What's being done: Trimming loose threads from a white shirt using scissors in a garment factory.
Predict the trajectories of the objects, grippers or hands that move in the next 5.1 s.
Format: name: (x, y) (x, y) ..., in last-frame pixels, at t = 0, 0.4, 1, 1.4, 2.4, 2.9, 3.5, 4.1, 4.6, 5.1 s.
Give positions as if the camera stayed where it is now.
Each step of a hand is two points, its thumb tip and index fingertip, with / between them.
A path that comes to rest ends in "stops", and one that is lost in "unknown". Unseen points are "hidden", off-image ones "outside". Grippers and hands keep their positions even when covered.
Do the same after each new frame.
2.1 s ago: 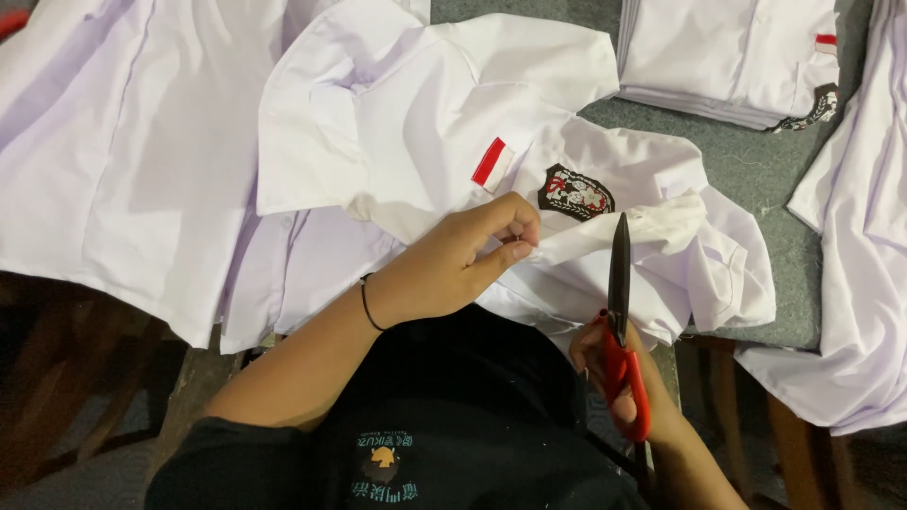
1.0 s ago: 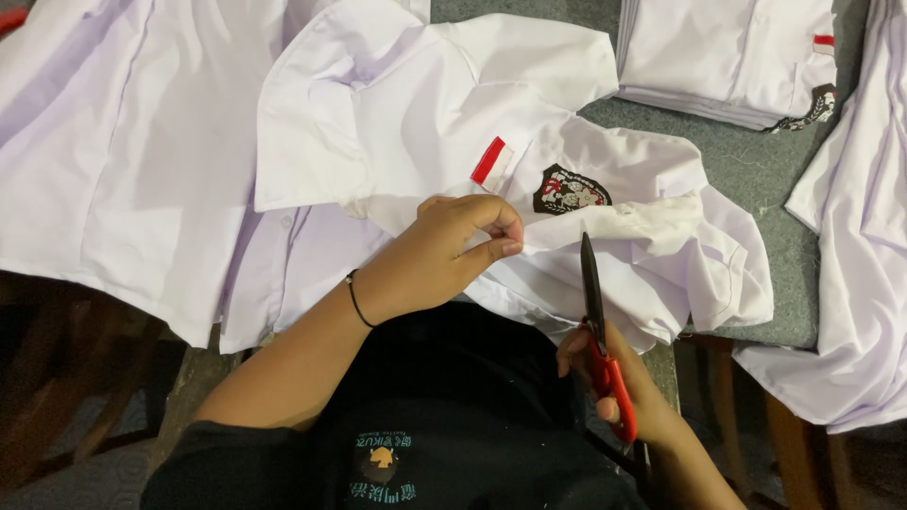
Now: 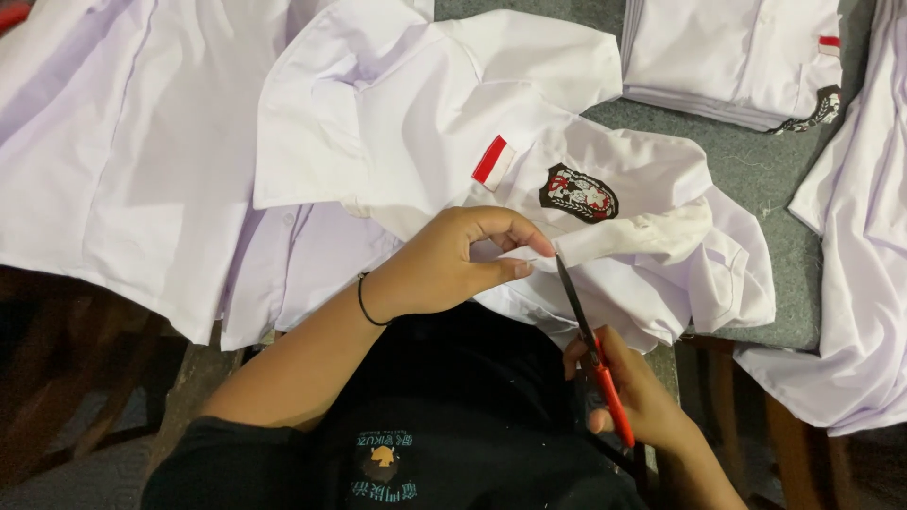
red-handled scissors: (592, 350) (591, 352) (588, 359) (590, 361) (579, 354) (577, 353) (626, 331) (599, 358) (563, 348) (572, 357)
left hand: (534, 270)/(550, 255) (537, 265)/(547, 248) (535, 264)/(552, 244) (538, 264)/(554, 247) (533, 263)/(551, 241) (532, 259)/(551, 240) (527, 250)/(540, 241) (516, 233)/(518, 229) stops
right hand: (594, 424)/(582, 364) (631, 430)/(573, 379) (603, 414)/(566, 394) (592, 348)/(579, 354) (649, 421)/(566, 394) (657, 416)/(564, 396) (683, 423)/(583, 360) (647, 449)/(567, 389) (649, 420)/(552, 396) (646, 399)/(557, 401)

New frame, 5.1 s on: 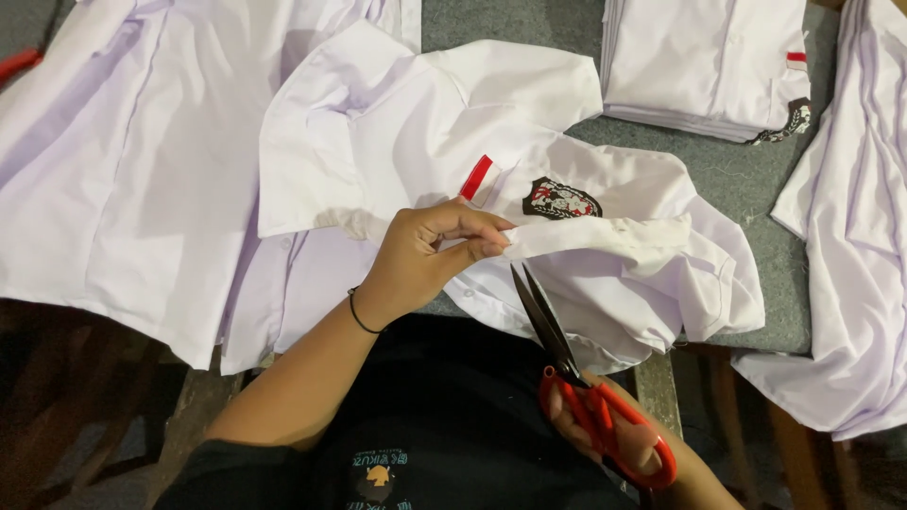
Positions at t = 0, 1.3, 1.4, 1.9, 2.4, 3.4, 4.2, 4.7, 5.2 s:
red-handled scissors: (564, 368) (543, 347) (542, 345) (538, 337) (538, 339) (618, 318) (608, 320) (600, 314) (591, 312)
left hand: (499, 249)/(502, 241) (492, 239)/(492, 235) (494, 240)/(493, 238) (494, 243)/(492, 238) (491, 244)/(490, 242) (487, 323)/(478, 318) (498, 258)/(519, 258) (507, 265)/(524, 239) (508, 264)/(508, 257)
right hand: (634, 407)/(552, 413) (622, 398)/(527, 401) (620, 394)/(527, 399) (610, 383)/(540, 404) (609, 386)/(556, 412) (678, 397)/(576, 364) (662, 387)/(569, 363) (654, 377)/(563, 360) (645, 373)/(558, 360)

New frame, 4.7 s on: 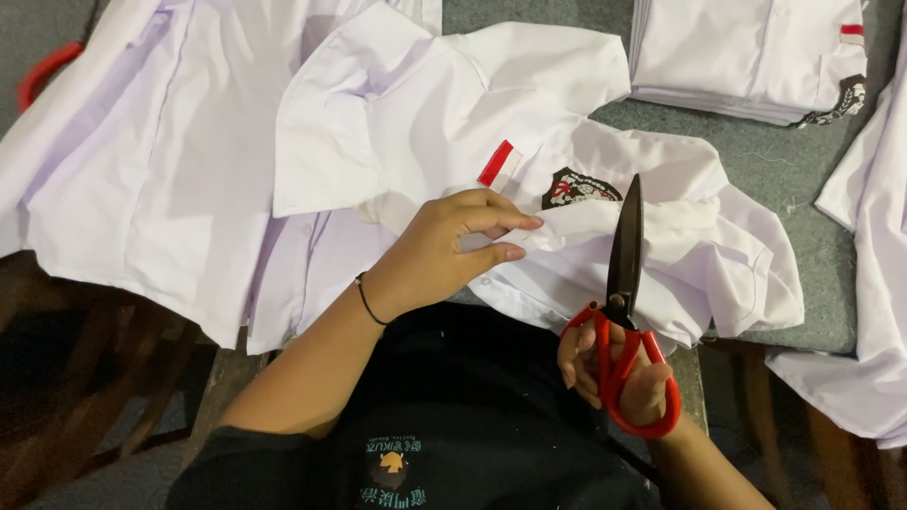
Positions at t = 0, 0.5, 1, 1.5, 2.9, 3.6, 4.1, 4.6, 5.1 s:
red-handled scissors: (618, 305) (608, 303) (603, 310) (608, 313) (562, 350) (560, 343) (566, 345) (577, 339) (584, 338)
left hand: (521, 253)/(540, 227) (522, 251)/(522, 244) (512, 243)/(504, 247) (520, 263)/(521, 258) (498, 248)/(502, 246) (505, 229)/(506, 244) (492, 226)/(510, 250) (499, 250)/(496, 252) (504, 269)/(513, 260)
right hand: (672, 371)/(579, 351) (662, 366)/(573, 351) (653, 377)/(570, 355) (653, 381)/(573, 355) (623, 407)/(555, 405) (639, 389)/(582, 427) (648, 386)/(563, 415) (653, 389)/(570, 406) (656, 384)/(572, 398)

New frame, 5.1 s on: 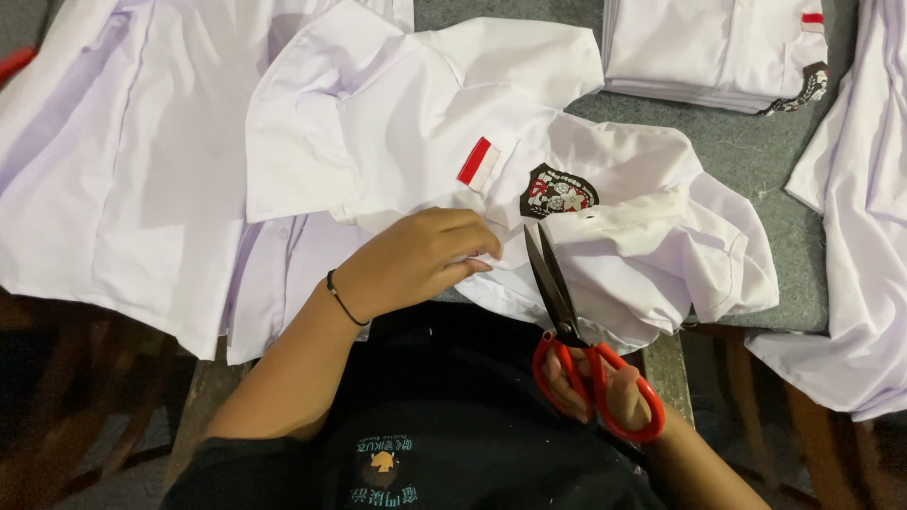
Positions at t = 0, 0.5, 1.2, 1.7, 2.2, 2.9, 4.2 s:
red-handled scissors: (567, 330) (570, 332) (559, 333) (559, 345) (578, 336) (627, 233) (667, 215)
white shirt with flag patch and badge: (507, 184) (504, 184) (503, 182) (500, 184) (501, 184) (517, 191) (524, 202)
left hand: (485, 265)/(494, 256) (489, 235)/(491, 230) (483, 228)/(481, 226) (462, 206)/(468, 221) (476, 257)/(470, 261) (486, 285)/(497, 255) (465, 274)/(465, 269)
right hand: (638, 372)/(558, 391) (608, 388)/(554, 371) (599, 389)/(548, 375) (604, 401)/(546, 384) (625, 401)/(550, 367) (647, 277)/(579, 254) (687, 248)/(613, 229)

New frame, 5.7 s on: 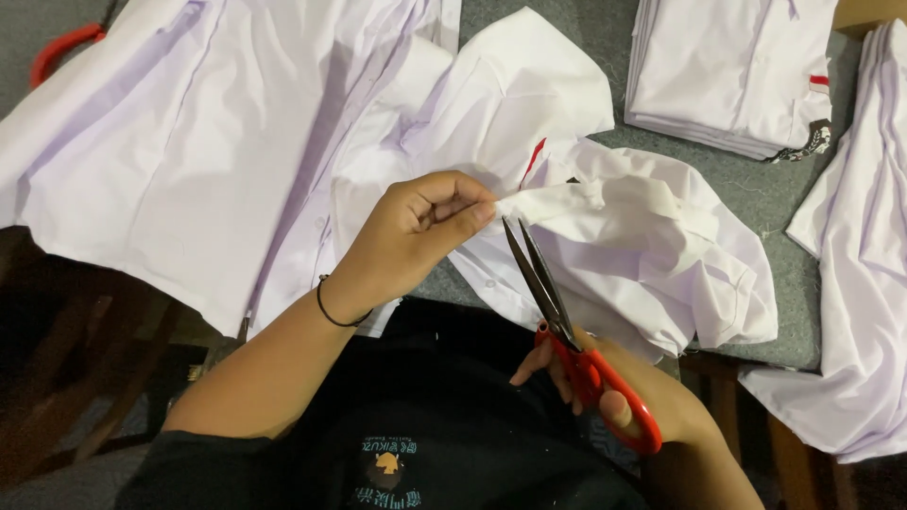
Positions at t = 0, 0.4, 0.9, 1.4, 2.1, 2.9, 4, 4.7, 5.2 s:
left hand: (491, 211)/(498, 218) (487, 206)/(493, 214) (489, 208)/(496, 215) (488, 209)/(493, 216) (487, 210)/(491, 217) (486, 208)/(487, 192) stops
right hand: (617, 396)/(522, 378) (618, 391)/(521, 383) (623, 386)/(525, 388) (623, 392)/(526, 386) (619, 388)/(524, 386) (614, 383)/(523, 390) (628, 379)/(521, 400) (621, 373)/(516, 392) (609, 373)/(519, 368)

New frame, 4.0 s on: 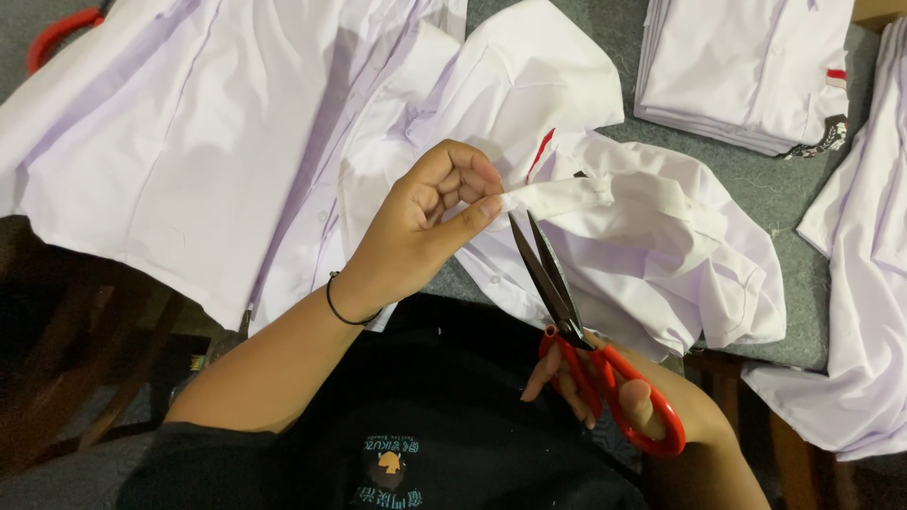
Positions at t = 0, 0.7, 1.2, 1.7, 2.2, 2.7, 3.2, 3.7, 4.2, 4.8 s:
red-handled scissors: (570, 329) (566, 324) (564, 322) (561, 317) (562, 314) (569, 315) (565, 313) (567, 315) (602, 300) (590, 303)
left hand: (498, 205)/(496, 185) (497, 203)/(496, 183) (497, 203)/(495, 182) (493, 198)/(495, 181) (490, 200)/(489, 168) (493, 202)/(491, 166) (492, 201)/(492, 163) (499, 208)/(497, 171) (504, 215)/(503, 192) (507, 226)/(519, 204)
right hand: (646, 382)/(529, 398) (637, 375)/(524, 390) (623, 374)/(527, 365) (609, 373)/(535, 371) (605, 368)/(551, 365) (609, 372)/(560, 368) (609, 367)/(556, 358) (653, 356)/(556, 363) (592, 374)/(598, 318) (626, 384)/(572, 337)

